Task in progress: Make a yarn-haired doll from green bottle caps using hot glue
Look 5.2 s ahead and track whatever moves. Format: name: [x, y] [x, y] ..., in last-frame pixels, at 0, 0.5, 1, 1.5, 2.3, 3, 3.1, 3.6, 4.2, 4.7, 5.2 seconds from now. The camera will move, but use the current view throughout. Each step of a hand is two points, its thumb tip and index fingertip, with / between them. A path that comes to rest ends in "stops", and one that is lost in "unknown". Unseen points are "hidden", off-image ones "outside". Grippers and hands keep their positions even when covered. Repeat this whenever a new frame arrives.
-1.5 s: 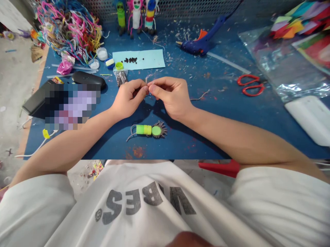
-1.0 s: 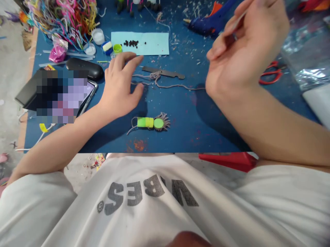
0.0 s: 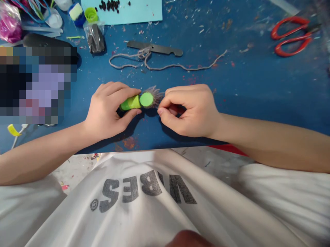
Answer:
green bottle-cap doll: [138, 102] [138, 101] [138, 100] [138, 100] [139, 103] [138, 106] [138, 104] [139, 108] [133, 91] [124, 74] [72, 51]
short grey yarn piece: [157, 108] [154, 104] [153, 104] [153, 108] [155, 111] [153, 115] [155, 113] hidden hidden hidden hidden
left hand: [140, 109]/[142, 96] [141, 109]/[141, 95] [140, 108]/[140, 94] [141, 108]/[140, 94] [140, 110]/[145, 99] [139, 111]/[142, 103] [139, 110]/[141, 102] [143, 113]/[141, 97] [128, 74]/[124, 67] [129, 81]/[128, 78] [112, 53]/[121, 59]
right hand: [156, 114]/[165, 118] [156, 106]/[159, 113] [152, 105]/[155, 111] [152, 103]/[155, 109] [150, 110]/[157, 109] [145, 111]/[149, 106] [146, 107]/[149, 104] [171, 53]/[168, 54] [159, 61]/[152, 53] [157, 82]/[139, 54] outside/[199, 43]

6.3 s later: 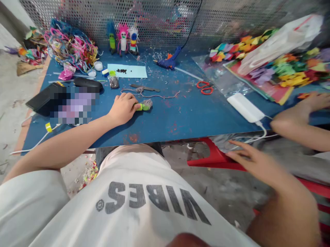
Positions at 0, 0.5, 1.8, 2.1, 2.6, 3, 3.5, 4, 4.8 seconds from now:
flat metal blade: [145, 88] [145, 88] [143, 87] [151, 74] [135, 103] [137, 101] [139, 99] [141, 91] [147, 71]
long grey yarn strand: [146, 95] [146, 95] [139, 93] [141, 92] [139, 95] [141, 92] stops
left hand: [138, 104]/[137, 106] [128, 97]/[131, 94] [135, 90]/[133, 87] [135, 89]/[133, 87] [139, 90]/[130, 90] [137, 90]/[137, 93] [140, 91]/[138, 98] [141, 91]/[142, 91] [137, 88]/[135, 95]
right hand: [227, 153]/[226, 148] [164, 86]/[161, 86] [139, 91]/[142, 95] [146, 78]/[149, 86] [138, 94]/[139, 99] [139, 86]/[142, 92] [143, 92]/[138, 93] [139, 88]/[144, 91] [138, 89]/[138, 89]

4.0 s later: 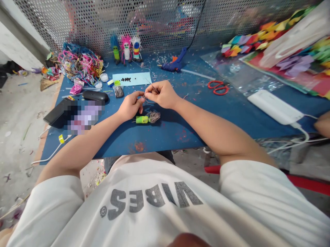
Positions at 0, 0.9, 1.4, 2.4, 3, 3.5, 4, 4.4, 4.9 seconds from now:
green bottle-cap doll: [146, 119] [146, 119] [146, 119] [146, 119] [146, 119] [146, 119] [146, 119] [150, 115] [147, 96]
flat metal blade: [145, 99] [149, 79] [154, 70] [143, 90] [153, 73] [164, 71] [154, 73] [154, 91] [161, 87]
long grey yarn strand: [147, 100] [146, 99] [146, 98] [146, 98] [146, 96] [147, 97] [158, 91] stops
short grey yarn piece: hidden hidden hidden hidden hidden hidden [148, 108] [148, 124] [140, 113]
left hand: [146, 98]/[147, 97] [142, 95]/[141, 102] [141, 90]/[138, 99] [143, 93]/[136, 103] [140, 95]/[134, 103] [135, 98]/[135, 90] [147, 103]/[143, 107] [146, 123]/[143, 125] [143, 100]/[138, 104]
right hand: [143, 95]/[149, 98] [143, 96]/[142, 96] [149, 84]/[154, 89] [144, 94]/[150, 99] [144, 89]/[150, 92] [148, 83]/[153, 89] [152, 80]/[148, 90] [155, 87]/[157, 88] [178, 67]/[172, 63]

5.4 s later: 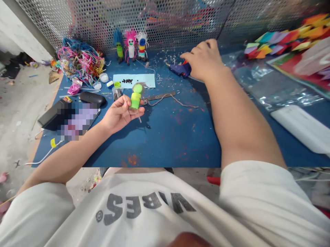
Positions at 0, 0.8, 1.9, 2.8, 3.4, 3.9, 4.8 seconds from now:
green bottle-cap doll: [136, 98] [152, 47] [155, 54] [156, 57] [155, 57] [155, 58] [154, 61]
blue hot glue gun: [184, 69] [223, 17] [212, 17] [210, 20] [210, 24] [207, 24] [200, 32]
short grey yarn piece: [140, 119] [147, 75] [149, 79] [151, 79] [151, 79] [150, 80] [150, 83]
left hand: [133, 101]/[128, 107] [142, 44]/[145, 57] [145, 53]/[147, 64] [145, 58]/[146, 64] [145, 58]/[146, 66] [144, 59]/[145, 67] [148, 61]/[144, 69]
right hand: [190, 66]/[183, 60] [205, 30]/[220, 23] [212, 19]/[208, 13] [209, 28]/[209, 13] [205, 33]/[207, 16] [202, 35]/[207, 14] [198, 37]/[198, 19]

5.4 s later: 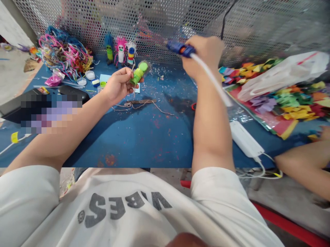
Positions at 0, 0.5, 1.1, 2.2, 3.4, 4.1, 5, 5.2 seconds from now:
green bottle-cap doll: [139, 73] [138, 79] [112, 106] [116, 118] [115, 119] [117, 120] stops
blue hot glue gun: [180, 49] [168, 79] [164, 83] stops
short grey yarn piece: hidden hidden [115, 124] [128, 133] [128, 120] [130, 120] hidden hidden
left hand: [133, 68]/[132, 77] [137, 77]/[133, 82] [114, 109]/[113, 116] [119, 122]/[109, 127] [116, 119]/[108, 119] [118, 122]/[110, 120] stops
right hand: [180, 56]/[181, 51] [169, 75]/[169, 66] [118, 122]/[114, 116] [131, 134]/[130, 134] [131, 122]/[127, 124] [132, 124]/[128, 124] unknown

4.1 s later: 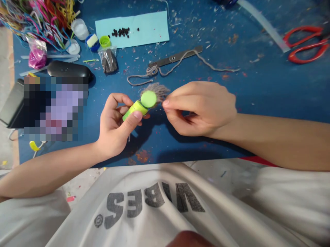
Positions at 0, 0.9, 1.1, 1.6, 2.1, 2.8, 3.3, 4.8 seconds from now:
green bottle-cap doll: [140, 107] [142, 108] [141, 108] [150, 121] [151, 126] [147, 125] stops
flat metal blade: [175, 58] [175, 58] [175, 58] [175, 58] [167, 63] [171, 57] [190, 23] [151, 49]
long grey yarn strand: [167, 72] [167, 72] [167, 72] [167, 72] [167, 72] [155, 71] [153, 72] [149, 94]
left hand: [144, 111]/[127, 107] [144, 111]/[129, 107] [144, 110]/[131, 107] [148, 124]/[150, 116] [147, 122]/[147, 118] [135, 84]/[133, 86] [119, 81]/[121, 73] [140, 82]/[137, 87]

